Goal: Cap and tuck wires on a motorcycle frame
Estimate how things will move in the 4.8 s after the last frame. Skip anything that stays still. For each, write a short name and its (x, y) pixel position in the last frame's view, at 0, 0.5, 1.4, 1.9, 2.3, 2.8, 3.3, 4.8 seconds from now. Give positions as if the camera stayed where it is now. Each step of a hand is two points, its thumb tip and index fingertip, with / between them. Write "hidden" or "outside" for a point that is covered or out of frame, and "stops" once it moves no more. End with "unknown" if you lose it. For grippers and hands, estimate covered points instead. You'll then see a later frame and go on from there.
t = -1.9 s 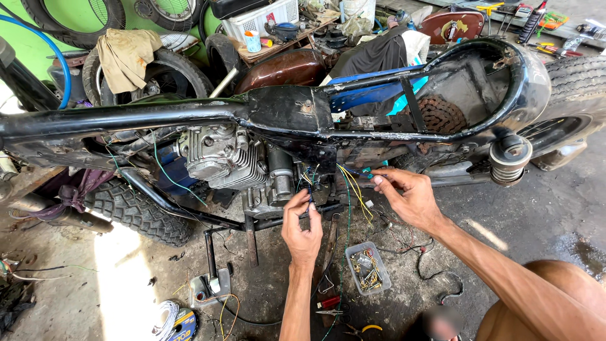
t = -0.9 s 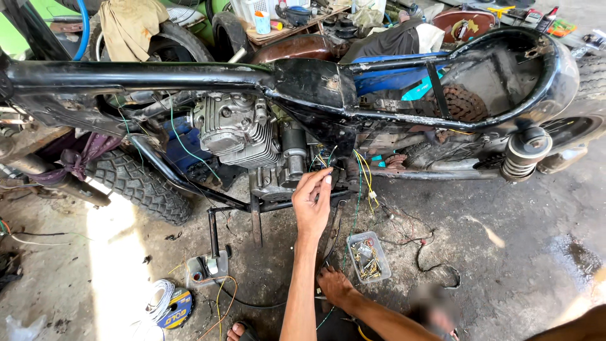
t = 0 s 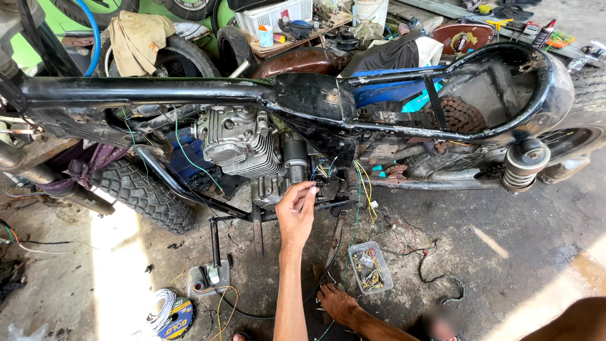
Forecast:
blue wire: (315, 180) (315, 174) (344, 186) (345, 189) (346, 189) (346, 189) (346, 189) (344, 166)
left hand: (314, 190)/(316, 185) (311, 183)/(316, 178) (335, 182)/(343, 182) (338, 185)/(346, 185) (338, 185)/(346, 185) (338, 186)/(345, 186) (338, 186)/(345, 185) (339, 192)/(343, 194)
right hand: (327, 299)/(322, 297) (322, 253)/(325, 259) (355, 190)/(351, 209) (353, 191)/(349, 210) (355, 191)/(349, 210) (354, 192)/(349, 210) (355, 192)/(349, 211) (348, 205)/(346, 208)

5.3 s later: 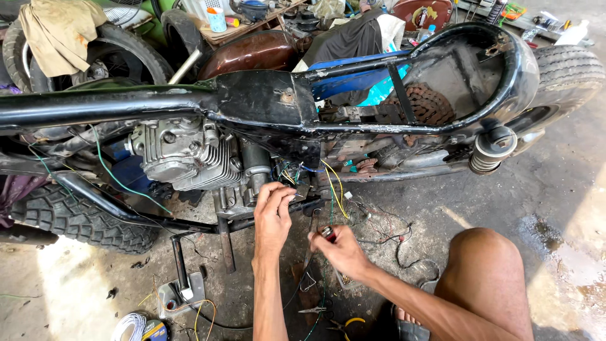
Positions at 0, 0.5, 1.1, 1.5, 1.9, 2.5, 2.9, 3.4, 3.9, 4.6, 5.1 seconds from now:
red lighter: (328, 234) (325, 206) (303, 271) (293, 299) (302, 302) stops
blue wire: (309, 170) (308, 170) (300, 172) (297, 173) (298, 173) (304, 174) (302, 175) (304, 178) (302, 174) (294, 163) (303, 175)
small wire terminal cap: hidden hidden hidden hidden hidden hidden hidden hidden (342, 258) (329, 236) (337, 225)
left hand: (287, 195)/(293, 191) (298, 198)/(302, 197) (270, 199)/(278, 195) (274, 203)/(276, 196) (281, 202)/(281, 196) (288, 206)/(291, 200) (292, 207)/(294, 201) (286, 211)/(294, 203) (308, 210)/(302, 202) (308, 205)/(306, 194) (301, 202)/(304, 199)
right hand: (311, 238)/(312, 252) (313, 206)/(309, 203) (304, 304)/(312, 303) (300, 298)/(302, 292) (354, 278)/(354, 277) (345, 269)/(344, 268) (338, 268)/(339, 268) (346, 272)/(346, 268) (344, 265)/(341, 262) (335, 238)/(329, 237) (343, 227)/(338, 227)

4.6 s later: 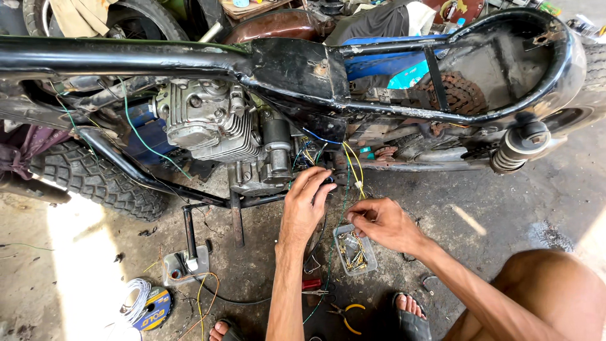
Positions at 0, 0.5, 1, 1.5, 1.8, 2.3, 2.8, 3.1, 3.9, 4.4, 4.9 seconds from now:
blue wire: (322, 139) (329, 153) stops
small wire terminal cap: (348, 217) (361, 206) (350, 190) (336, 182) (338, 181) (342, 180) stops
left hand: (332, 183)/(331, 172) (325, 180)/(329, 177) (325, 177)/(327, 180) (330, 184)/(335, 180) (333, 184)/(336, 180) (333, 183)/(336, 181) (335, 182)/(338, 180) stops
right hand: (355, 220)/(348, 219) (368, 208)/(361, 208) (356, 191)/(352, 194) (340, 184)/(336, 183) (342, 180)/(340, 182) (350, 179)/(343, 179) (352, 187)/(351, 178) (354, 186)/(347, 178) stops

